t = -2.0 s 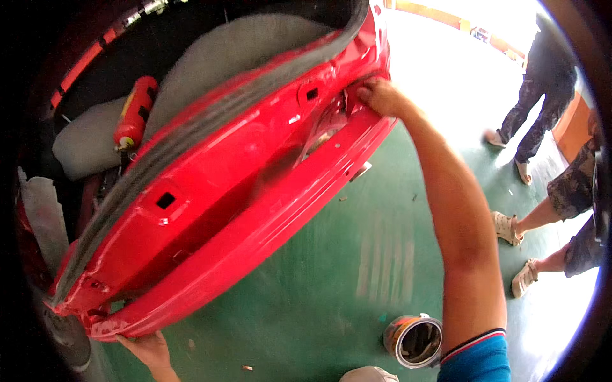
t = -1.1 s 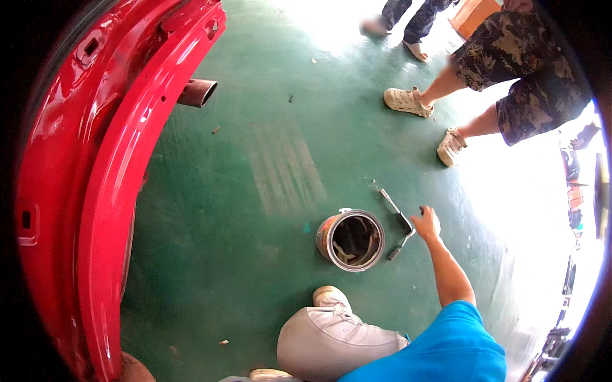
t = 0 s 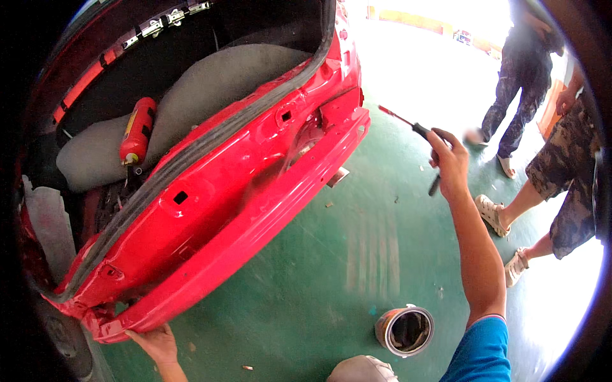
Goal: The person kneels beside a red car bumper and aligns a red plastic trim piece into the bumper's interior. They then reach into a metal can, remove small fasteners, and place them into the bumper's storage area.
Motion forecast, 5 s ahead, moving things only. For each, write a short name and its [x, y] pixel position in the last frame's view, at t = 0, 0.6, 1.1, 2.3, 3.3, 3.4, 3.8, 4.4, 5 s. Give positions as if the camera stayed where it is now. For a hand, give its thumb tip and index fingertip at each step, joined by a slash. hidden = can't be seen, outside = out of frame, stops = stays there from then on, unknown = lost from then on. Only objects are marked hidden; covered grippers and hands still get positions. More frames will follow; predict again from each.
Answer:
red bumper reinforcement beam: [263, 227] [265, 231] [243, 220] [241, 237] [233, 254] [231, 253] [226, 239] [219, 217] [262, 228]
ratchet wrench with socket extension: [426, 136] [414, 93] [416, 219] [386, 272] [381, 301] [381, 301] [381, 301] [398, 278] [433, 182]
right hand: [431, 134]/[431, 131] [409, 88]/[415, 91] [422, 220]/[417, 219] [380, 282]/[381, 268] [333, 262]/[327, 232] [313, 254]/[305, 221] [394, 252]/[398, 234] [402, 288]/[406, 281] [422, 196]/[427, 195]

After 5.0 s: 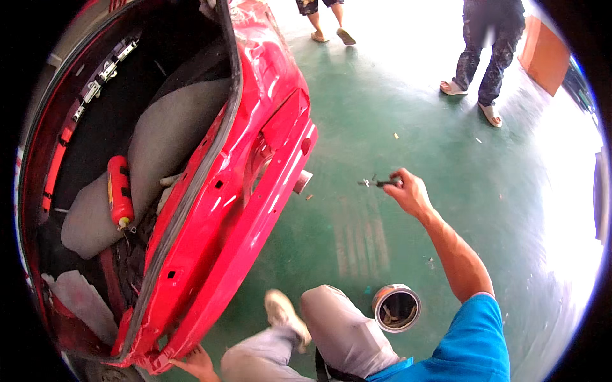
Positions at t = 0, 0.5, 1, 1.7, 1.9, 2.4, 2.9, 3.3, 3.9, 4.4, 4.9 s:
red bumper reinforcement beam: [251, 239] [245, 237] [240, 243] [266, 248] [253, 263] [232, 289] [200, 330] [192, 323] [168, 345] [170, 353] [168, 357]
ratchet wrench with socket extension: [387, 182] [343, 93] [327, 93] [382, 187] [364, 247] [356, 255] [348, 263] stops
left hand: [167, 360]/[174, 340] [175, 361]/[161, 346] [160, 357]/[153, 337] [168, 363]/[168, 339] [166, 368]/[167, 345] [170, 357]/[190, 341] [177, 352]/[195, 341] [165, 361]/[172, 357] [149, 351]/[150, 349] [148, 354]/[149, 352] [143, 355]/[139, 362]
right hand: [385, 188]/[392, 182] [327, 99]/[336, 95] [317, 97]/[329, 93] [388, 184]/[389, 190] [364, 241]/[368, 247] [251, 317]/[246, 299] [198, 334]/[200, 322] [189, 329]/[187, 309] [188, 324]/[201, 304] [184, 322]/[195, 310] [182, 327]/[191, 308]

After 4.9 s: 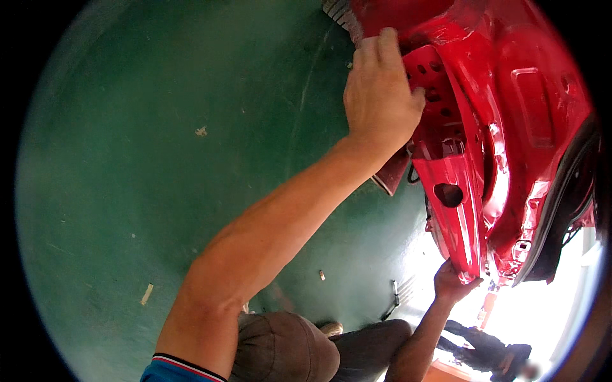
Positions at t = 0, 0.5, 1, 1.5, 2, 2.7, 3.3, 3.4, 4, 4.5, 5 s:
left hand: [417, 84]/[392, 35] [428, 92]/[420, 51] [427, 70]/[436, 48] [429, 76]/[432, 44] [425, 65]/[445, 46] [428, 51]/[449, 41] [426, 57]/[443, 40] [432, 65]/[444, 47] [414, 73]/[444, 63] [415, 77]/[444, 66] [428, 65]/[447, 61]

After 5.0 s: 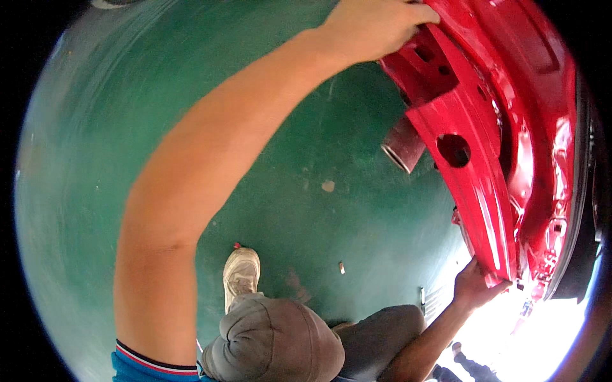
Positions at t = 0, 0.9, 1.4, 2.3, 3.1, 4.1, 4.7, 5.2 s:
red bumper reinforcement beam: [488, 224] [491, 218] [517, 218] [484, 189] [479, 195] [504, 193] [448, 232] [479, 254]
left hand: [416, 23]/[433, 16] [421, 16]/[424, 10] [409, 35]/outside [463, 154]/[426, 132] [452, 149]/[434, 124] [443, 122]/[429, 84] [393, 30]/[368, 22] [362, 3]/outside
right hand: [510, 281]/[497, 252] [512, 276]/[498, 253] [503, 278]/[476, 262] [536, 18]/[520, 21] outside/[454, 3] [462, 271]/[464, 271] [456, 297]/[455, 295] [508, 294]/[501, 280]

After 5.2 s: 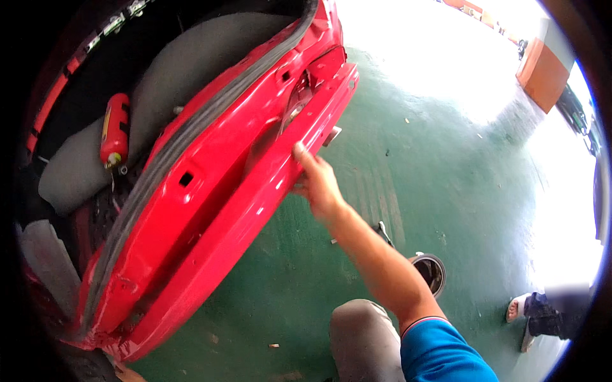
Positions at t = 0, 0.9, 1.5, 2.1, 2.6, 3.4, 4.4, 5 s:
red bumper reinforcement beam: [247, 215] [285, 159] [281, 162] [292, 150] [289, 148] [284, 142] stops
open orange metal can: [427, 275] [408, 292] [403, 298] stops
left hand: [113, 356]/[113, 355] [275, 190]/[267, 141] [275, 193]/[258, 154] [277, 159]/[230, 164] [285, 164]/[225, 173] [281, 160]/[223, 178] [278, 159]/[226, 170] [277, 158]/[226, 172]
right hand: [300, 145]/[288, 153] [427, 284]/[427, 265] [378, 158]/[380, 145] [319, 113]/[300, 129] [319, 113]/[296, 123] [318, 108]/[295, 121] [319, 108]/[298, 118] [326, 110]/[300, 116]

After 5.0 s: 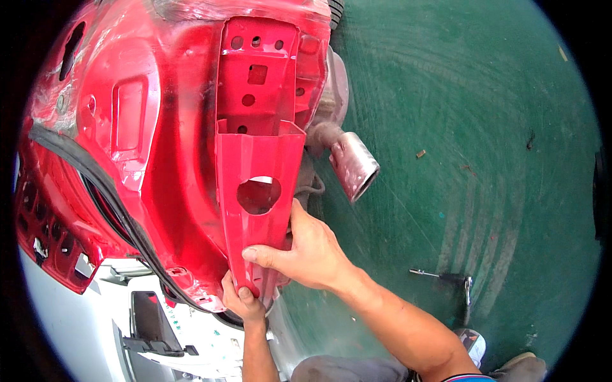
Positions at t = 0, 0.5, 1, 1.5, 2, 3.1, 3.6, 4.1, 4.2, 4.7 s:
red bumper reinforcement beam: [253, 263] [251, 267] [252, 265] [255, 256] [254, 255] [274, 282] [255, 306] [256, 304] [254, 298] [250, 306]
left hand: [242, 290]/[238, 271] [240, 294]/[237, 274] [242, 292]/[235, 268] [244, 289]/[239, 265] [241, 290]/[237, 265] [297, 322]/[301, 307] [253, 309]/[266, 290] [297, 335]/[306, 335] [299, 330]/[308, 330] [318, 314]/[326, 311]
right hand: [249, 253]/[272, 206] [260, 258]/[278, 227] [309, 147]/[312, 106] [275, 253]/[284, 222] [251, 270]/[270, 233] [265, 289]/[283, 275] [253, 317]/[242, 313] [253, 305]/[242, 301] [249, 304]/[238, 298] [247, 309]/[237, 298]

